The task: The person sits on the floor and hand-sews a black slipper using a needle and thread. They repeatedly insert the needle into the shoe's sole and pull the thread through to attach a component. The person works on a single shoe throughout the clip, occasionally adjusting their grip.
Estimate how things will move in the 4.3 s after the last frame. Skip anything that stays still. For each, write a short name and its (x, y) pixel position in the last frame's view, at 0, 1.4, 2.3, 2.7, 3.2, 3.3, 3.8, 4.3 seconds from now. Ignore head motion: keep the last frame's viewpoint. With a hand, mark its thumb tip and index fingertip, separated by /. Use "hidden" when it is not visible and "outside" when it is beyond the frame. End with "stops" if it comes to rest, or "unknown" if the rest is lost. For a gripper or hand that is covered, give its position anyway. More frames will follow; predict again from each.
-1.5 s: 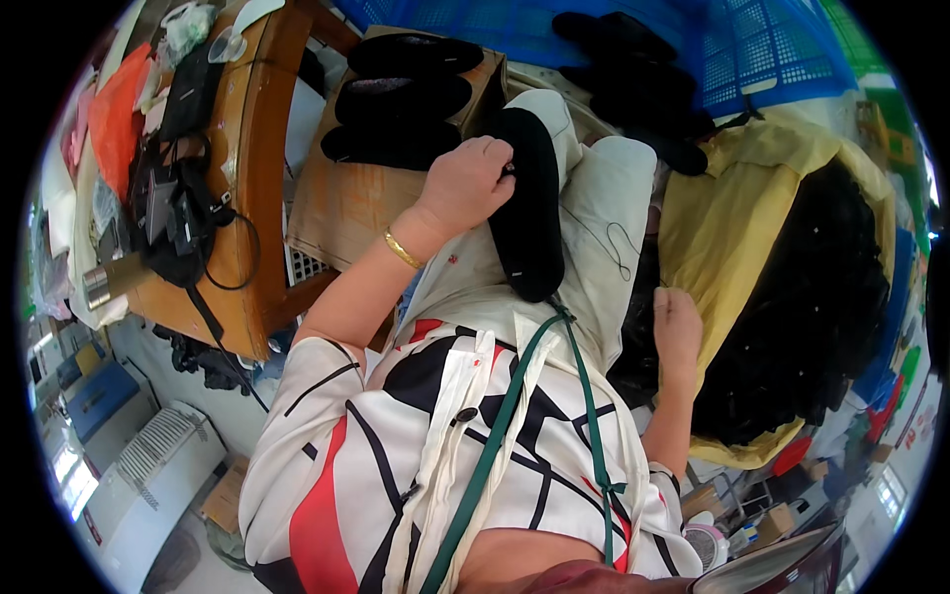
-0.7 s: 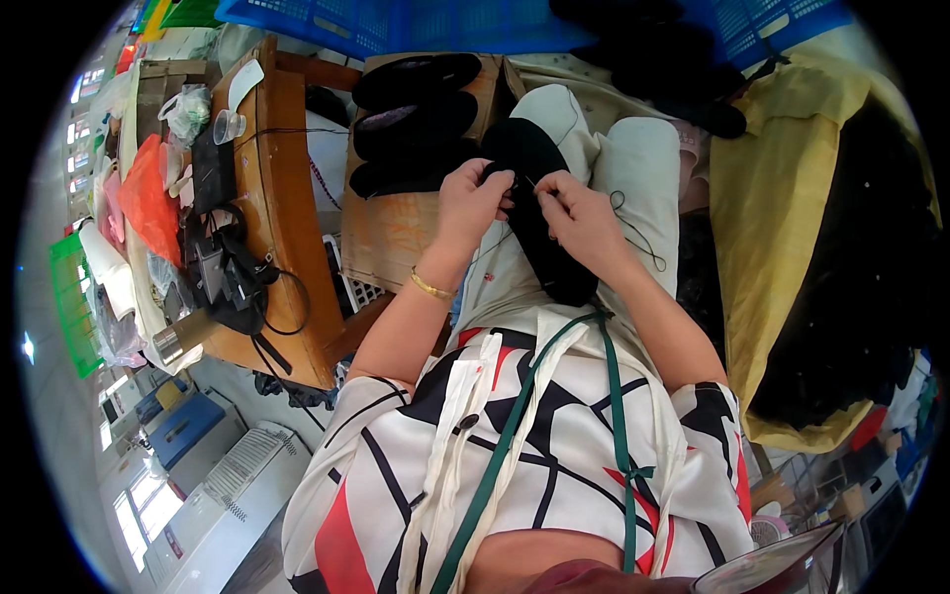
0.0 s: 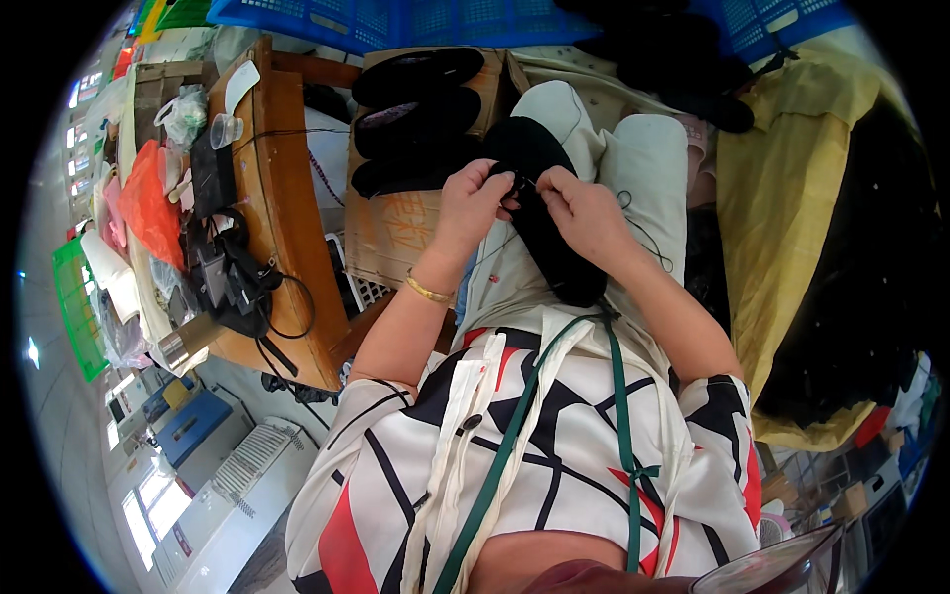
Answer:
needle with black thread: (531, 183) (526, 184) (525, 178) (518, 179) (531, 150) (613, 137) (837, 185) (575, 139)
left hand: (512, 174)/(512, 178) (508, 177)/(512, 180) (512, 180)/(519, 180) (518, 180)/(517, 185) (514, 167)/(514, 181) (515, 165)/(511, 182) (519, 163)/(512, 178) (521, 185)/(517, 159)
right hand: (547, 193)/(545, 187) (547, 190)/(543, 182) (537, 181)/(540, 170) (533, 183)/(534, 175) (535, 128)/(538, 144) (627, 118)/(620, 135) (847, 187)/(853, 172) (580, 153)/(583, 147)

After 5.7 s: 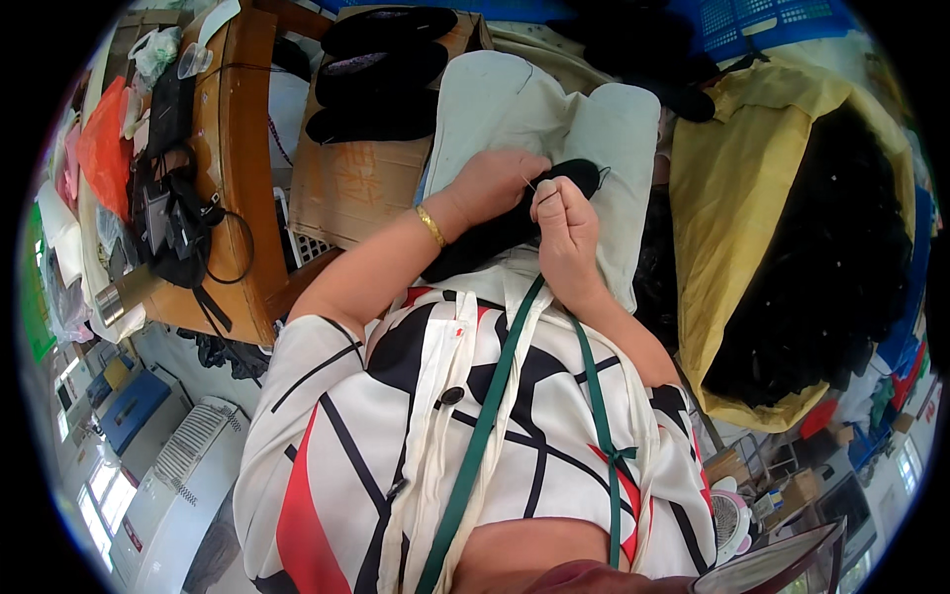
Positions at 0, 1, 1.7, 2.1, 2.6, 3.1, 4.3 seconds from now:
needle with black thread: (531, 184) (684, 240) (536, 182) (647, 173) (790, 280) (800, 281) (555, 182)
left hand: (531, 184)/(544, 167) (537, 197)/(526, 202) (528, 183)/(526, 187) (525, 185)/(523, 188) (522, 183)/(514, 194) (540, 184)/(517, 178) (527, 190)/(525, 195)
right hand: (545, 191)/(536, 210) (677, 244)/(686, 222) (548, 180)/(547, 174) (670, 149)/(662, 153) (806, 288)/(801, 286) (823, 288)/(820, 284) (570, 188)/(573, 183)

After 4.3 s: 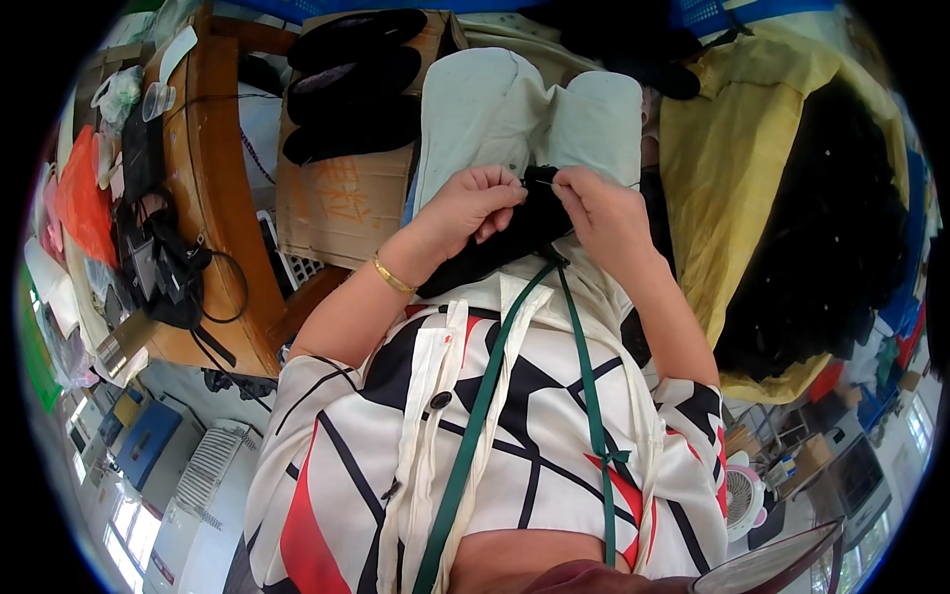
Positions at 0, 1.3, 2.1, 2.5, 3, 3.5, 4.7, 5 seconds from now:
black slipper with bow: (508, 239) (514, 230) (511, 231) (510, 230) (512, 230) (511, 234) (527, 221) (511, 170)
needle with black thread: (545, 183) (833, 225) (642, 159) (578, 192) (587, 168) stops
thread snips on green ribbon: hidden hidden hidden hidden (537, 265) (522, 202) (536, 227) (536, 227)
left hand: (518, 195)/(516, 201) (531, 189)/(525, 188) (528, 178)/(523, 181) (526, 174)/(529, 179) (528, 174)/(529, 179) (530, 176)/(529, 181) (535, 233)/(521, 224) (524, 216)/(523, 203)
right hand: (562, 191)/(564, 185) (851, 231)/(844, 233) (688, 171)/(683, 162) (582, 213)/(593, 209) (566, 265)/(569, 255) (558, 204)/(572, 192) (636, 206)/(637, 198) (581, 205)/(590, 186)

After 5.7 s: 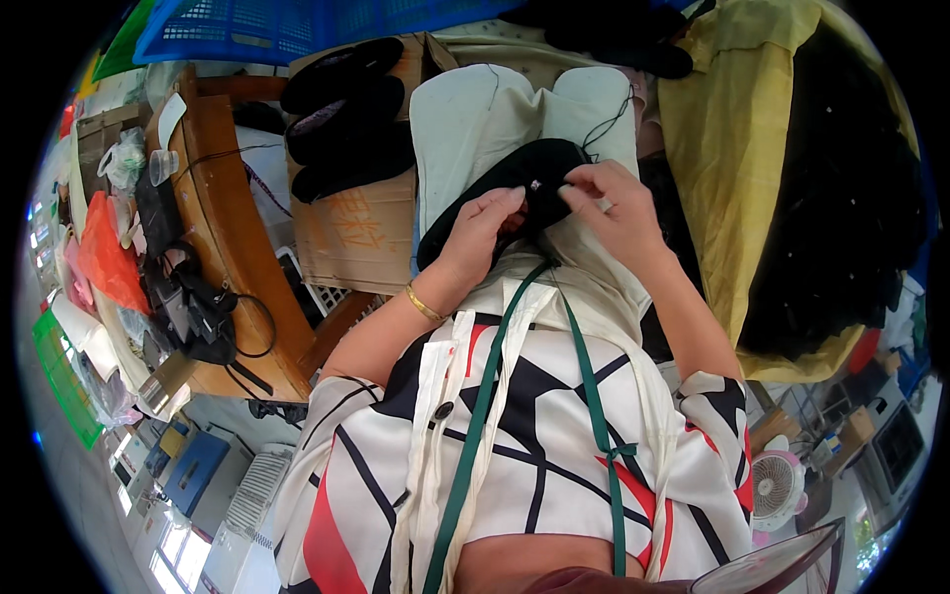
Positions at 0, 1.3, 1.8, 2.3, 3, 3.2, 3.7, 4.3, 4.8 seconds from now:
black fabric bow: hidden hidden hidden hidden (527, 203) (524, 193) (510, 173) (516, 189) (488, 161)
left hand: (526, 202)/(527, 204) (543, 192)/(553, 175) (578, 253)/(590, 237) (526, 193)/(514, 195) (510, 200)/(505, 205) (511, 192)/(511, 190) (492, 168)/(501, 170) (512, 196)/(511, 186) (486, 171)/(482, 170)
right hand: (571, 196)/(572, 183) (843, 183)/(828, 167) (579, 261)/(573, 259) (844, 277)/(841, 272) (549, 192)/(544, 176) (540, 189)/(541, 176) (540, 178)/(548, 158) (544, 174)/(548, 170) (535, 250)/(554, 252)

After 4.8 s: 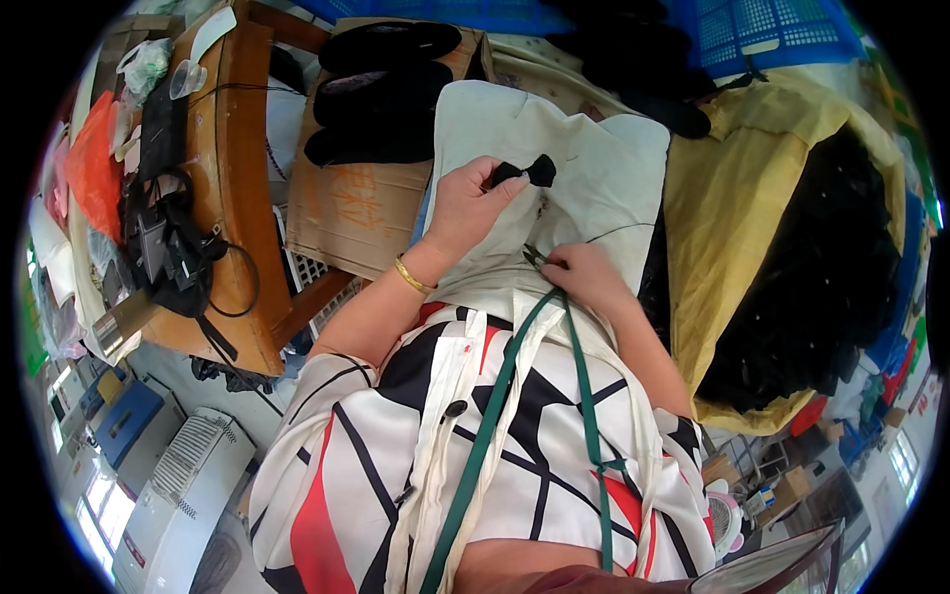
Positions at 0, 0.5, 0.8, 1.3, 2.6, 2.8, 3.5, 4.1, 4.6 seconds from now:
thread snips on green ribbon: (539, 260) (567, 213) (564, 209) (562, 205) (559, 205) (564, 206) (548, 239) stops
black fabric bow: (525, 174) (528, 180) (530, 184) (528, 181) (527, 184) (530, 182) (540, 182) (538, 216) (539, 226)
left hand: (522, 182)/(516, 180) (522, 191)/(515, 183) (524, 195)/(517, 186) (527, 197)/(515, 187) (526, 200)/(516, 192) (521, 194)/(513, 193) (526, 197)/(517, 153) (531, 221)/(538, 212) (533, 232)/(540, 222)
right hand: (541, 267)/(556, 273) (555, 223)/(554, 223) (555, 216)/(563, 210) (555, 211)/(564, 208) (551, 211)/(554, 208) (556, 212)/(551, 211) (556, 208)/(560, 199) (557, 233)/(562, 214) (553, 225)/(547, 233)

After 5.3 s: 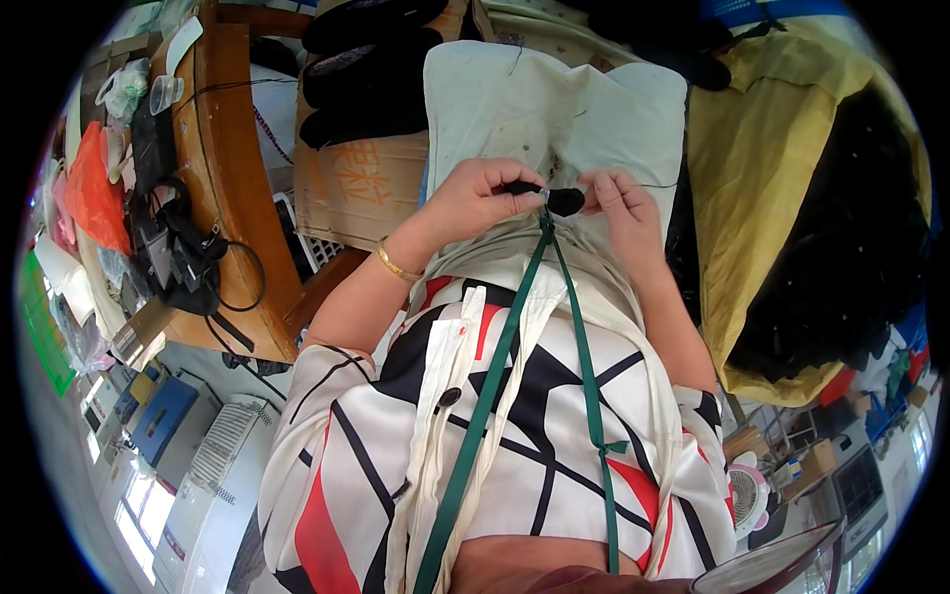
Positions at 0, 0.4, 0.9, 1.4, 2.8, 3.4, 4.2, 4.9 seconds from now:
needle with black thread: (585, 183) (583, 225) (561, 233) (554, 239) (559, 214) (588, 182) (755, 189) hidden
black fabric bow: (545, 195) (543, 221) (546, 238) (543, 245) (545, 221) (538, 181) (514, 168) (554, 165)
plain black slipper: (364, 120) (364, 120) (364, 120) (364, 120) (364, 120) (364, 120) (364, 120) (383, 140)
left hand: (536, 202)/(543, 195) (528, 221)/(545, 206) (528, 238)/(547, 223) (528, 247)/(546, 231) (537, 230)/(538, 217) (528, 189)/(532, 176) (509, 181)/(507, 169) (411, 124)/(401, 129)
right hand: (593, 181)/(579, 182) (589, 220)/(579, 198) (586, 242)/(569, 234) (576, 244)/(558, 240) (570, 209)/(562, 190) (611, 177)/(600, 185) (752, 195)/(763, 184) (571, 180)/(574, 169)

